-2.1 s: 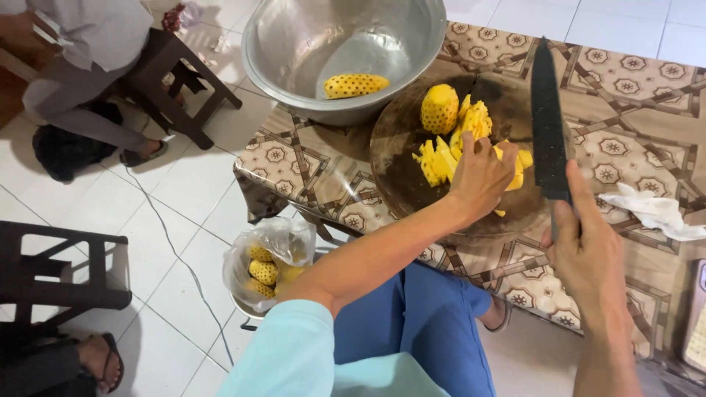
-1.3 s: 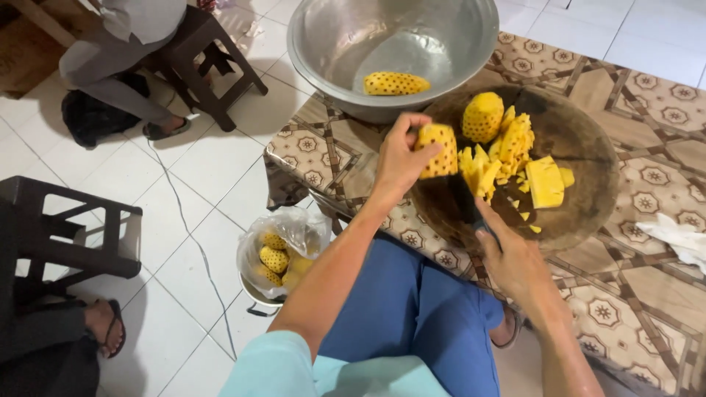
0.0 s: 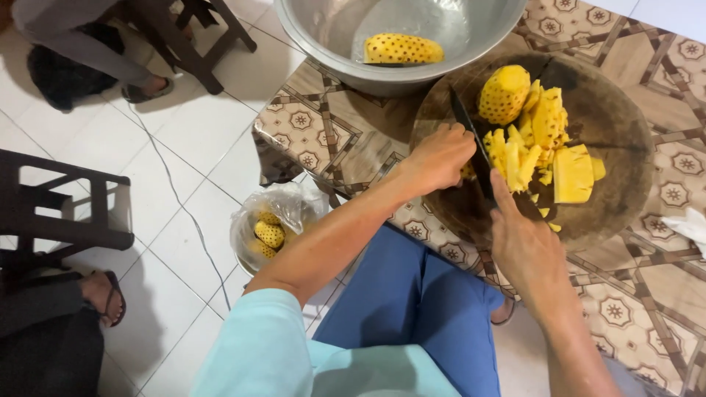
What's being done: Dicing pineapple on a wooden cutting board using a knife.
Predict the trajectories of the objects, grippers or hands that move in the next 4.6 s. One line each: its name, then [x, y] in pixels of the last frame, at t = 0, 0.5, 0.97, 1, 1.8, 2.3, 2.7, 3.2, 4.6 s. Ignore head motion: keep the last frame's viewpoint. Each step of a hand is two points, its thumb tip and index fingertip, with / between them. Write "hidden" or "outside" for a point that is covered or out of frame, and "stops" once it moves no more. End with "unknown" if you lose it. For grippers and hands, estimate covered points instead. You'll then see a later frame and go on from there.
large black kitchen knife: [481, 163] [480, 158] [499, 160] [503, 160] [497, 189] [500, 200] [491, 176] [484, 187] [480, 181]
peeled pineapple chunk: [461, 168] [465, 166] [466, 163] [467, 162] [472, 182] [477, 190] [478, 190] [467, 179] [467, 175]
left hand: [449, 181]/[459, 153] [455, 168]/[464, 149] [459, 185]/[463, 134] [459, 187]/[463, 132] [488, 213]/[463, 151] [469, 199]/[465, 180] [472, 201]/[473, 173] [467, 203]/[463, 159] [458, 185]/[464, 159]
right hand: [498, 215]/[493, 173] [489, 214]/[494, 167] [510, 223]/[516, 176] [513, 225]/[521, 176] [513, 256]/[522, 210] [529, 269]/[525, 212] [501, 240]/[513, 194] [502, 250]/[499, 206] [500, 236]/[502, 186]

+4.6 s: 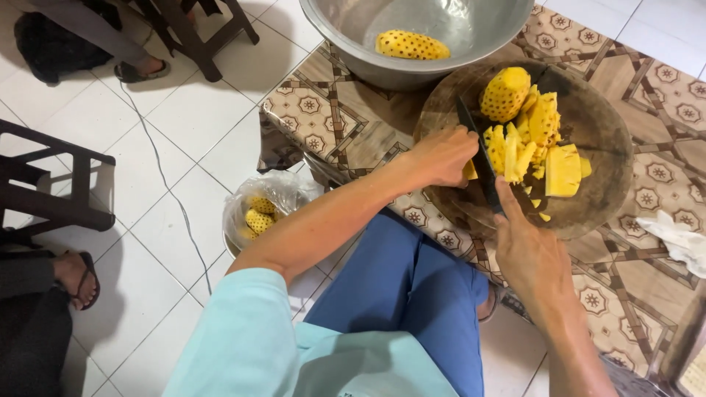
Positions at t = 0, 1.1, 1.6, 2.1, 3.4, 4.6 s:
left hand: [458, 177]/[465, 153] [461, 183]/[458, 147] [481, 185]/[474, 146] [477, 189]/[475, 146] [471, 187]/[471, 153] [466, 179]/[473, 153]
right hand: [499, 219]/[503, 175] [501, 228]/[500, 186] [509, 210]/[511, 174] [506, 215]/[505, 182] [510, 225]/[524, 183] [511, 230]/[517, 186]

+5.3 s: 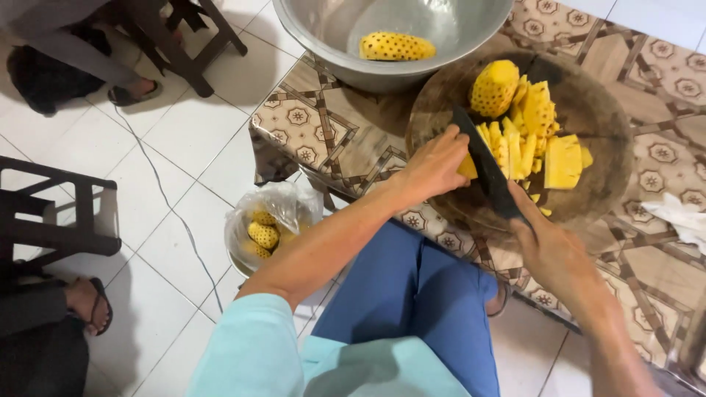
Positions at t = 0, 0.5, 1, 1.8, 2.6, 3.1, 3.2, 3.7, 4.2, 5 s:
large black kitchen knife: [492, 180] [486, 184] [473, 169] [492, 180] [469, 165] [495, 197] [493, 195] [476, 185] [472, 178] [520, 168]
left hand: [467, 186]/[461, 153] [467, 186]/[464, 153] [450, 173]/[460, 157] [465, 190]/[452, 164] [444, 170]/[455, 167] [466, 180]/[457, 169] [464, 182]/[453, 169] [442, 169]/[450, 172] [448, 172]/[454, 171] [462, 173]/[452, 159]
right hand: [516, 221]/[510, 180] [509, 238]/[514, 187] [496, 219]/[493, 171] [516, 230]/[520, 188] [497, 220]/[489, 170] [529, 245]/[520, 206] [520, 249]/[517, 205] [498, 245]/[505, 195] [492, 231]/[491, 186] [535, 223]/[564, 208]

